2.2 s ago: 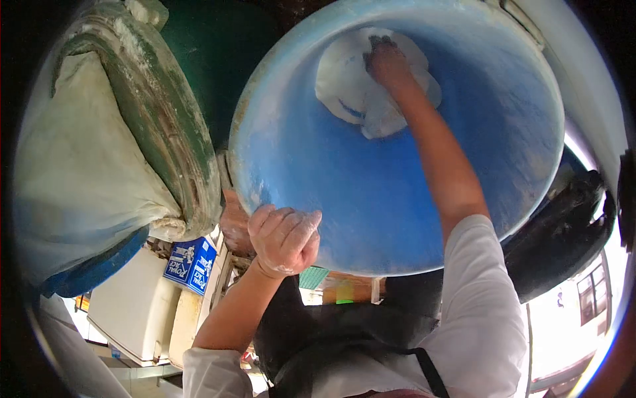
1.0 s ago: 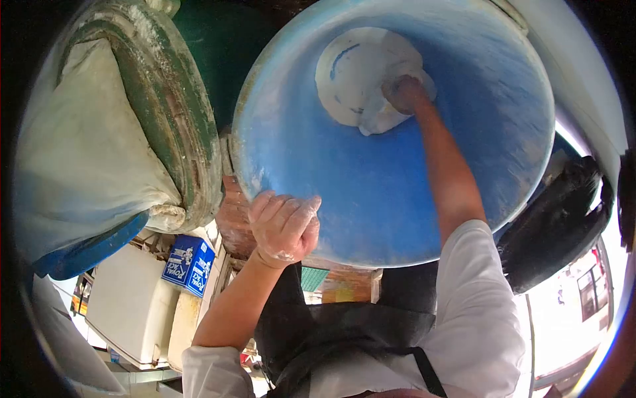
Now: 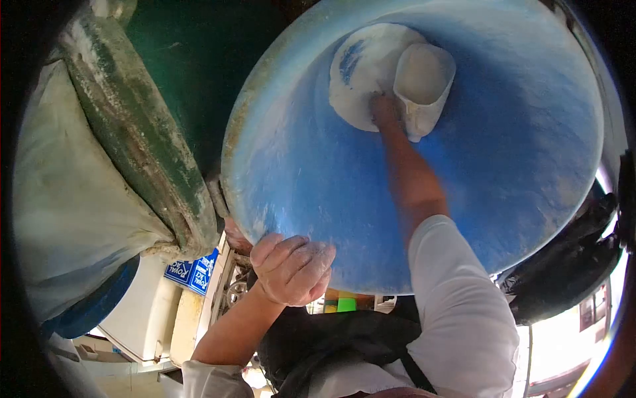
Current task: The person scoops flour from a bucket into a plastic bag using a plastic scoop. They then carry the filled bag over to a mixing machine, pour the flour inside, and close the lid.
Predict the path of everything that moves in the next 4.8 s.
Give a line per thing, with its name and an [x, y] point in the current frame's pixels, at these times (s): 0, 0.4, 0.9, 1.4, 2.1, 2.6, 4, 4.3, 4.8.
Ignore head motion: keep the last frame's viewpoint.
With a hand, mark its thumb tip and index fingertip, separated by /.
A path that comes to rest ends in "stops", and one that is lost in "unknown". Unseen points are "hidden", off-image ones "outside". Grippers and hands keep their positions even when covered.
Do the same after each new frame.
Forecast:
white plastic scoop: [423, 85] [423, 85] [430, 87] [423, 122] hidden hidden hidden hidden hidden
small flour-coated cup: [378, 102] [339, 71] hidden hidden hidden hidden hidden hidden hidden
left hand: [321, 258]/[332, 247] [318, 256]/[329, 248] [320, 253]/[331, 245] [323, 265]/[334, 261] unknown
right hand: [367, 100]/[371, 100] [353, 54]/[345, 53] [418, 114]/[433, 106] [414, 157]/[417, 146] unknown

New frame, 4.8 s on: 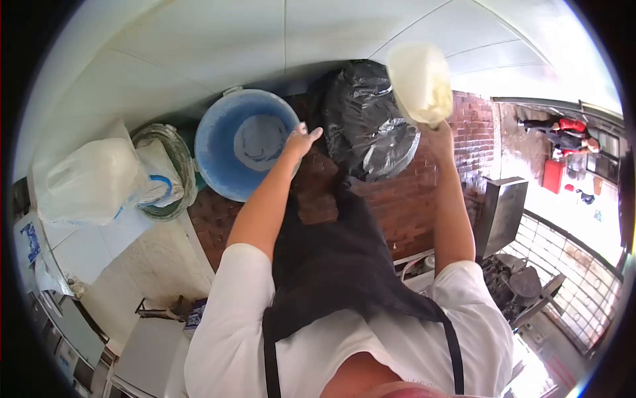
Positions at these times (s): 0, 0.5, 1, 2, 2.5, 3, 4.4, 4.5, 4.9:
white plastic scoop: [420, 84] [456, 89] [442, 96] [441, 103] [436, 97] [436, 100] [356, 136] [353, 142] [351, 125]
round lid wrapped in black plastic: [371, 119] [359, 116] [249, 148] [252, 140] [252, 140] [252, 140] hidden hidden hidden
round lid wrapped in black plastic: hidden hidden [360, 115] [359, 117] [366, 116] [373, 113] [249, 151] stops
left hand: [322, 130]/[303, 125] [320, 137]/[317, 137] [226, 190]/[230, 195] [331, 143]/[320, 153] [343, 122]/[323, 126] [351, 125]/[345, 121] [324, 124]/[315, 110] stops
right hand: [418, 121]/[423, 117] [455, 120]/[458, 116] [444, 124]/[447, 119] [441, 130]/[443, 125] [436, 125]/[439, 122] [436, 129]/[440, 125] [362, 123]/[359, 127] [360, 128]/[357, 131] [352, 114]/[355, 116]

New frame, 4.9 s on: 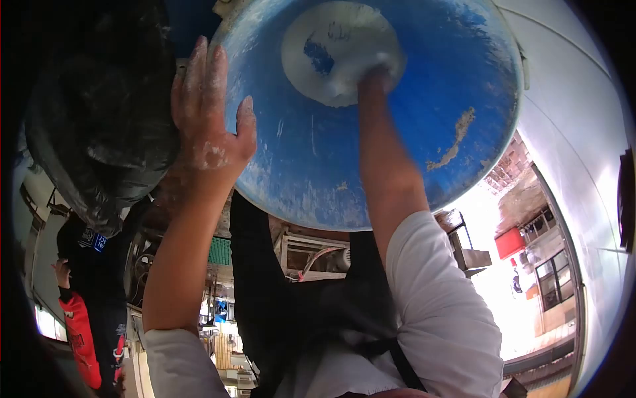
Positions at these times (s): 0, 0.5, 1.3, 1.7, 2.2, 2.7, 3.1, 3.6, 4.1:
white plastic scoop: [360, 72] [354, 46] [398, 54] [313, 65] [336, 50] [421, 175] hidden hidden hidden
left hand: [244, 98]/[223, 44] [246, 103]/[224, 48] [240, 99]/[222, 45] [239, 98]/[221, 43] [218, 106]/[214, 45] [233, 241]/[232, 212] [122, 365]/[93, 363] unknown
right hand: [375, 57]/[379, 62] [346, 47]/[355, 35] [372, 71]/[373, 70] [316, 68]/[324, 60] [355, 98]/[363, 88] [407, 240]/[420, 204] unknown

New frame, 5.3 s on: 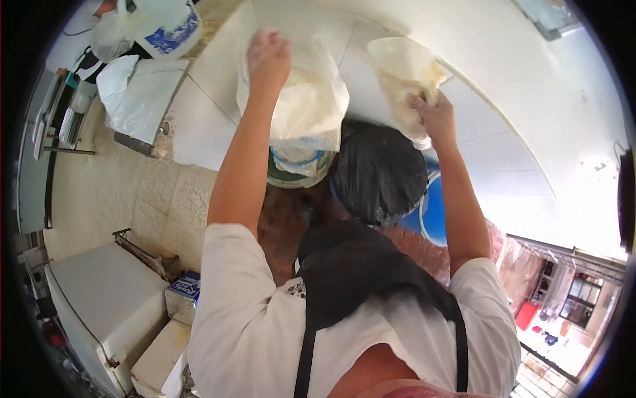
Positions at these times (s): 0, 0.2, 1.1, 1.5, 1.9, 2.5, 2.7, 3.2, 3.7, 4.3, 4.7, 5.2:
white plastic scoop: [407, 85] [444, 124] [472, 211] [428, 216] [418, 197] [442, 211] [465, 207] [462, 121] [327, 32] [431, 100] [469, 214] hidden
white plastic bag: [303, 99] [308, 104] [337, 103] [337, 103] [337, 103] [337, 103] [337, 103] [310, 92] [297, 95] [304, 95] [313, 98] [320, 102]
left hand: [297, 41]/[276, 32] [329, 59]/[311, 51] [460, 191]/[458, 186] [433, 206]/[435, 201] [430, 207]/[434, 203] [447, 216]/[452, 210] [454, 224]/[457, 218] [328, 88]/[323, 76] [293, 105]/[293, 102] [293, 99]/[291, 91] [331, 133]/[325, 119] [311, 110]/[292, 93]
right hand: [415, 96]/[418, 95] [447, 136]/[449, 136] [467, 216]/[467, 217] [428, 207]/[429, 210] [411, 201]/[413, 199] [449, 224]/[448, 221] [472, 224]/[471, 218] [485, 151]/[484, 139] [312, 68]/[310, 68] [446, 117]/[445, 114] [466, 221]/[467, 221] [428, 177]/[427, 165]

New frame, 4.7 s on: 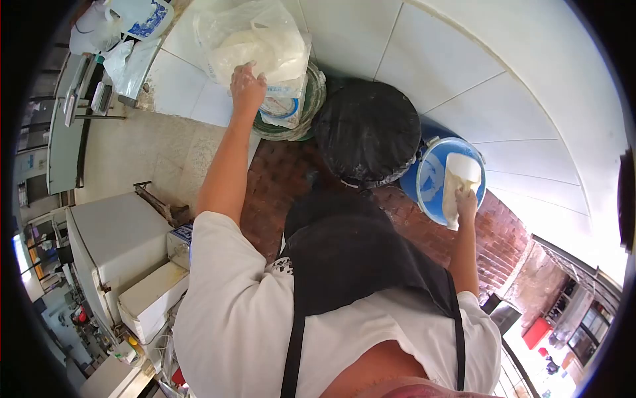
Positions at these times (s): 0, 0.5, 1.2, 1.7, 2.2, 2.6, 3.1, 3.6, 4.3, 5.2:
white plastic bag: [254, 48] [253, 49] [246, 52] [233, 70] [190, 261] [250, 354] [270, 388] outside [194, 373] [199, 374]
left hand: [260, 74]/[254, 62] [226, 55]/[211, 46] [214, 34]/[207, 24] [227, 138]/[214, 130] [214, 275]/[221, 264] [278, 353]/[274, 349] [290, 384]/[289, 382] outside [197, 396]/[199, 394] [198, 380]/[201, 381]
right hand: [457, 190]/[460, 191] [356, 107]/[358, 94] [237, 27]/[241, 29] [195, 40]/[202, 33] [161, 271]/[165, 266] [226, 396]/[227, 393] outside outside [174, 362]/[175, 362] [185, 383]/[183, 381]

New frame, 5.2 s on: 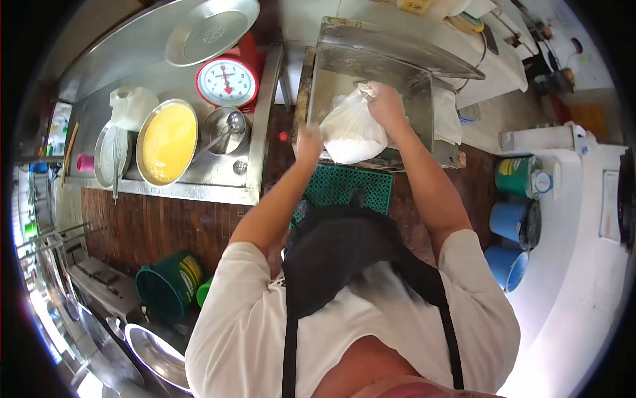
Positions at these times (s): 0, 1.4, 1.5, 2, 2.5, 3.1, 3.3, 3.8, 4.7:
white plastic bag: [353, 129] [409, 96] [407, 98] [396, 100] [397, 100] [402, 97] [402, 105] [386, 131] [401, 156]
steel mixer lid: [397, 48] [397, 48] [397, 48] [397, 48] [397, 48] [397, 48] [397, 48] [397, 48] [377, 104]
left hand: [320, 126]/[321, 136] [367, 65]/[368, 69] [364, 65]/[366, 68] [351, 68]/[351, 74] [353, 64]/[352, 73] [358, 55]/[354, 66] [355, 66]/[349, 79] [352, 113]/[341, 109] [362, 131]/[364, 136]
right hand: [367, 94]/[368, 88] [451, 101]/[445, 105] [449, 99]/[444, 104] [437, 104]/[432, 109] [436, 107]/[434, 102] [453, 105]/[454, 97] [455, 109]/[455, 102] [422, 151]/[425, 143] [450, 173]/[454, 168]

